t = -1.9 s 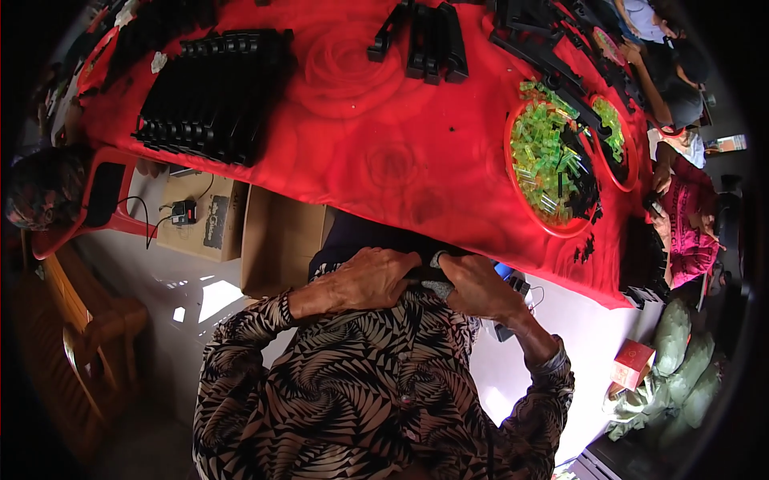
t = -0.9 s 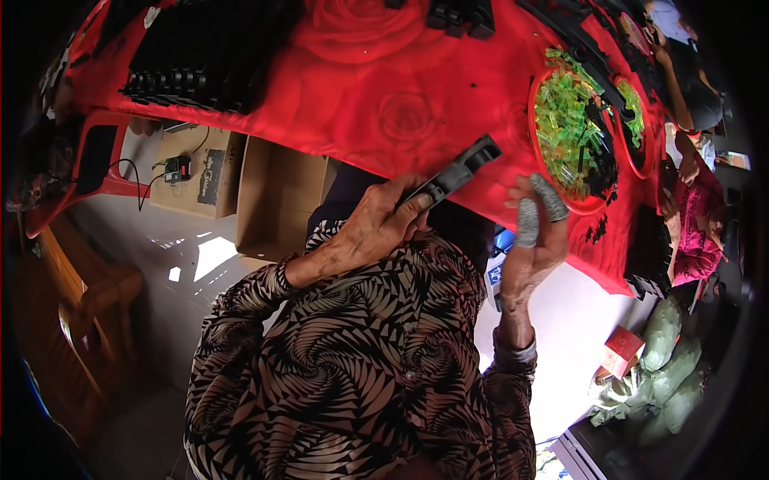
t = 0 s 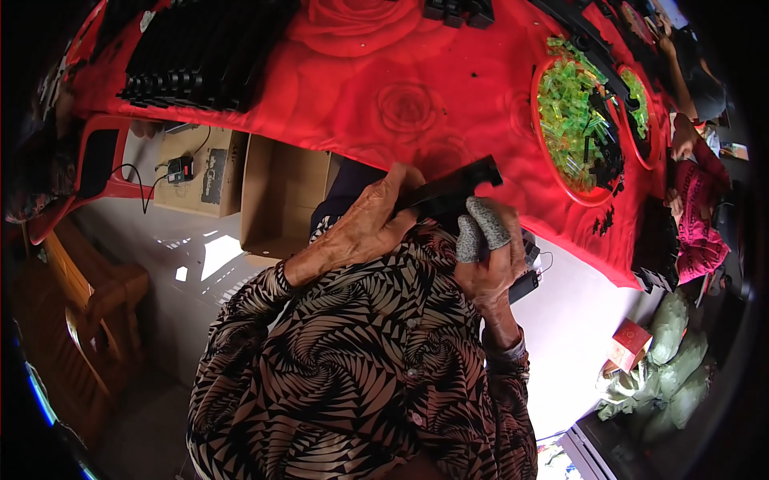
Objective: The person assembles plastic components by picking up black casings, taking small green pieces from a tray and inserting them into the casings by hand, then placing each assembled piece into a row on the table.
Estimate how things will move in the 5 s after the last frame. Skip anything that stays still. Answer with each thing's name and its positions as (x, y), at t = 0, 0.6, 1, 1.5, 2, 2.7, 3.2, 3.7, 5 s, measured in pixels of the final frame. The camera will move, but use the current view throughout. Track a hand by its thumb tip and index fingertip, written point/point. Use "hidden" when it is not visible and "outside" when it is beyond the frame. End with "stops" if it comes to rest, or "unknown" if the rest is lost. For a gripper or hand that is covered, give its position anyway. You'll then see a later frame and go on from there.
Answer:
long black plastic casing: (442, 192) (425, 183) (426, 188) (428, 186) (413, 216) (399, 203) (401, 173) (405, 156) (424, 180)
left hand: (414, 208)/(422, 193) (406, 178)/(431, 186) (409, 186)/(425, 196) (409, 186)/(424, 194) (418, 198)/(417, 200) (415, 213)/(428, 178) (404, 135)/(411, 119) (384, 129)/(413, 129) (421, 160)/(439, 167)
right hand: (467, 221)/(476, 199) (458, 224)/(460, 203) (456, 226)/(460, 200) (446, 221)/(457, 191) (445, 239)/(438, 204) (425, 246)/(431, 206) (427, 221)/(444, 169) (428, 209)/(440, 177) (423, 215)/(435, 172)

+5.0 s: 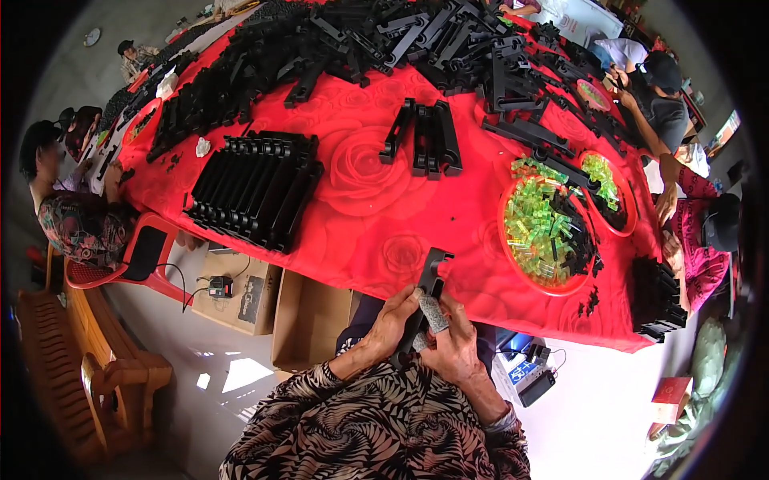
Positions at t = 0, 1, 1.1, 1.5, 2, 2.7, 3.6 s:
long black plastic casing: (422, 306) (426, 310) (425, 309) (423, 303) (406, 282) (310, 186) (306, 186)
left hand: (417, 291)/(432, 295) (421, 293)/(431, 301) (423, 291)/(432, 299) (417, 283)/(430, 292) (427, 307)/(416, 274) (313, 213)/(297, 191) (289, 189)/(282, 181)
right hand: (423, 332)/(425, 298) (430, 338)/(432, 308) (431, 337)/(434, 307) (429, 325)/(434, 296) (440, 323)/(448, 302) (435, 329)/(432, 319) (436, 347)/(428, 324)

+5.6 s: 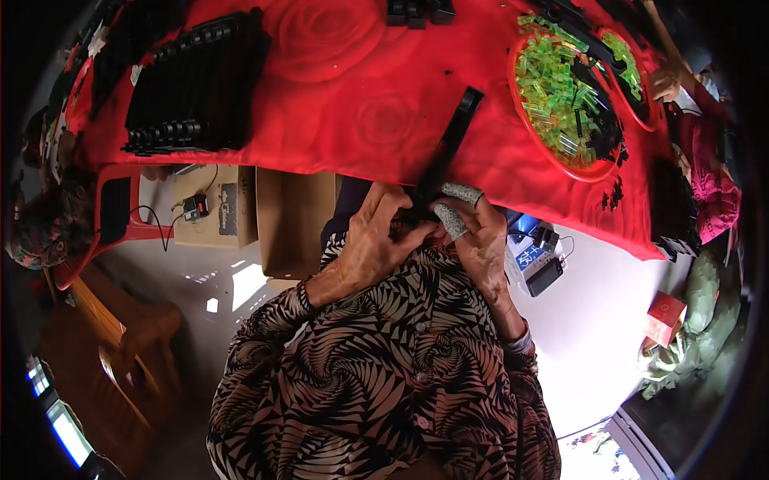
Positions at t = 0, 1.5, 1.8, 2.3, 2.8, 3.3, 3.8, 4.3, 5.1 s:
long black plastic casing: (442, 156) (433, 260) (414, 183) (410, 184) (421, 180) (429, 175) stops
left hand: (428, 229)/(408, 204) (388, 263)/(407, 235) (372, 199)/(398, 182) (379, 194)/(400, 187) (384, 190)/(405, 188) (392, 186)/(418, 193) (397, 188)/(425, 196) (403, 194)/(426, 194) (405, 194)/(420, 190)
right hand: (441, 216)/(446, 193) (468, 225)/(459, 204) (583, 182)/(578, 164) (605, 227)/(598, 207) (596, 212)/(597, 201) (568, 153)/(571, 138) (566, 143)/(557, 121) (574, 153)/(569, 135) (489, 179)/(487, 159)

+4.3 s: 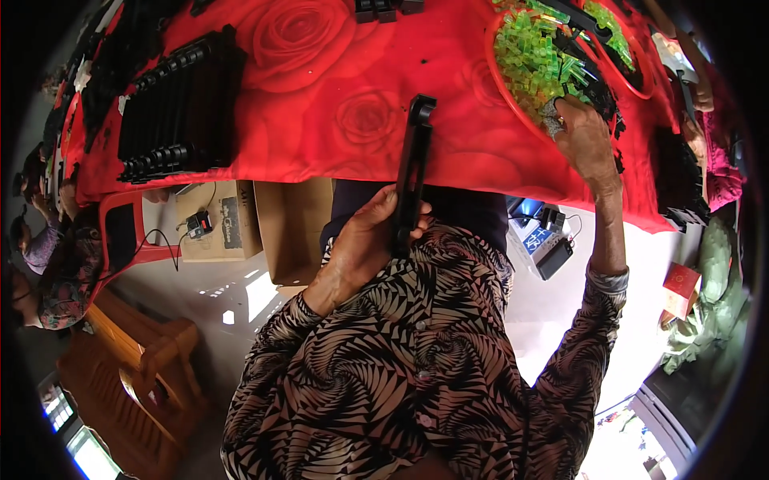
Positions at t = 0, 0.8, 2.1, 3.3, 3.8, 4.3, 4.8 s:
long black plastic casing: (412, 174) (418, 172) (416, 176) (418, 205) (411, 212) (419, 220) (421, 236)
left hand: (392, 192)/(417, 189) (394, 192)/(411, 185) (395, 194)/(409, 185) (391, 202)/(395, 190) (405, 241)/(403, 215) (397, 238)/(394, 220) (393, 249)/(398, 232)
right hand: (568, 131)/(560, 112) (477, 168)/(472, 147) (442, 202)/(428, 172) (478, 200)/(473, 175) (452, 227)/(437, 200) (447, 244)/(441, 218) (446, 256)/(441, 234)

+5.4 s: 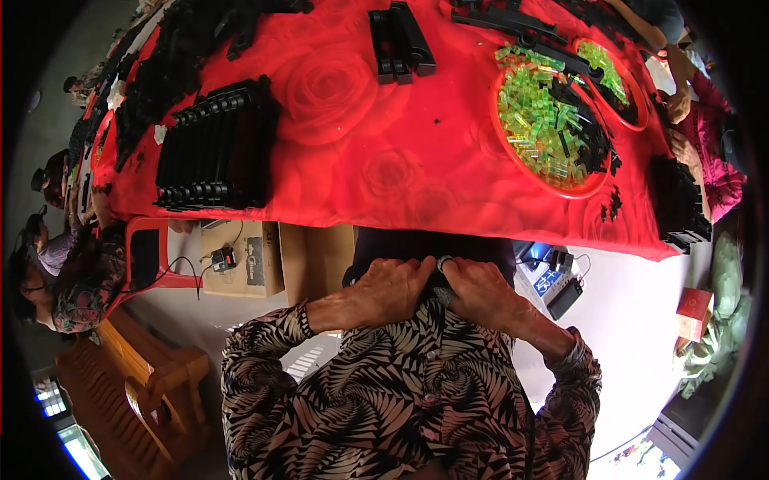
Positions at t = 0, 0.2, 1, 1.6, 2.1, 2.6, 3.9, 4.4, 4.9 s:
long black plastic casing: (435, 278) (433, 278) (430, 280) (423, 236) (401, 218) (406, 222) (416, 224) stops
left hand: (406, 295)/(422, 261) (408, 292)/(422, 266) (426, 299)/(436, 265) (398, 253)/(406, 243) (380, 234)/(403, 221) (385, 238)/(409, 225) (393, 243)/(413, 235) stops
right hand: (457, 296)/(452, 272) (457, 291)/(451, 267) (462, 286)/(455, 267) (562, 166)/(565, 157) (576, 151)/(565, 130) (578, 150)/(567, 131) (600, 161)/(594, 143) (598, 164)/(592, 147) (584, 157)/(584, 141)

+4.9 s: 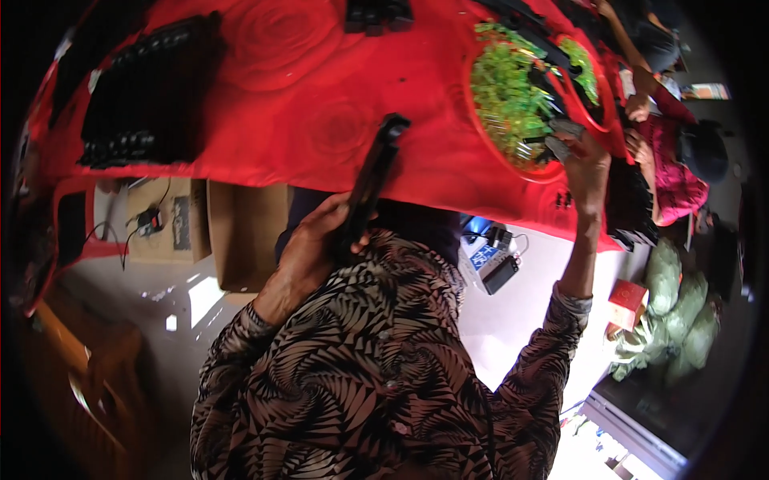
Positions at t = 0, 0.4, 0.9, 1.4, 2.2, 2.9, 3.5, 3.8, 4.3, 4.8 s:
long black plastic casing: (368, 188) (371, 190) (368, 192) (368, 196) (370, 188) (369, 184) (367, 184) (369, 188) (378, 180) (392, 166)
left hand: (341, 205)/(361, 196) (344, 204)/(366, 199) (346, 203)/(367, 199) (344, 203)/(366, 200) (362, 226)/(361, 209) (356, 207)/(349, 202) (357, 207)/(353, 204) (357, 204)/(350, 201) (360, 203)/(352, 204) (373, 201)/(361, 204)
right hand: (551, 143)/(555, 128) (439, 171)/(422, 149) (396, 175)/(389, 163) (402, 172)/(388, 163) (394, 186)/(389, 171) (394, 189)/(394, 177) (389, 191)/(389, 177) (390, 196)/(390, 182) (424, 155)/(432, 134) (393, 175)/(422, 127)

